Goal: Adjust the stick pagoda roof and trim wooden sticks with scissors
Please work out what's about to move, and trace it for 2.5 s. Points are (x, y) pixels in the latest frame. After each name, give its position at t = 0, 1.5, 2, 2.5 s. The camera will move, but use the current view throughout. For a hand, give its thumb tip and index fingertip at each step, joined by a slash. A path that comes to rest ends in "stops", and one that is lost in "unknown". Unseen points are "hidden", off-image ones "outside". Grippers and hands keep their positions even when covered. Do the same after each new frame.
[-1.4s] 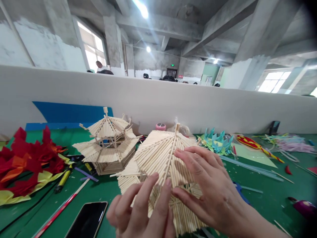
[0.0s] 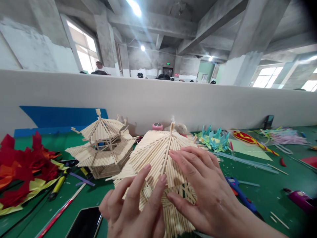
right hand: (174, 194)/(169, 157) (193, 203)/(197, 168) outside outside

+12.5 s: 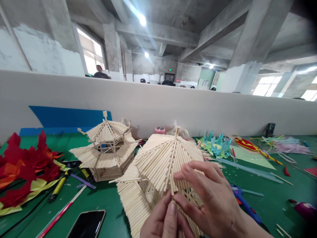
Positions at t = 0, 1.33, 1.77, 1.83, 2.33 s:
short wooden stick: (172, 184) (177, 189) outside outside hidden
right hand: (183, 191)/(183, 169) (182, 201)/(177, 177) outside outside outside

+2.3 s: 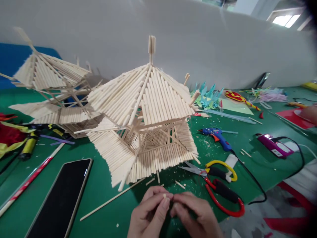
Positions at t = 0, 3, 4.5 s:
red and yellow handled scissors: (213, 180) (196, 211) (195, 218)
right hand: (185, 203)/(175, 199) (197, 216)/(197, 228) (191, 218)/(189, 230)

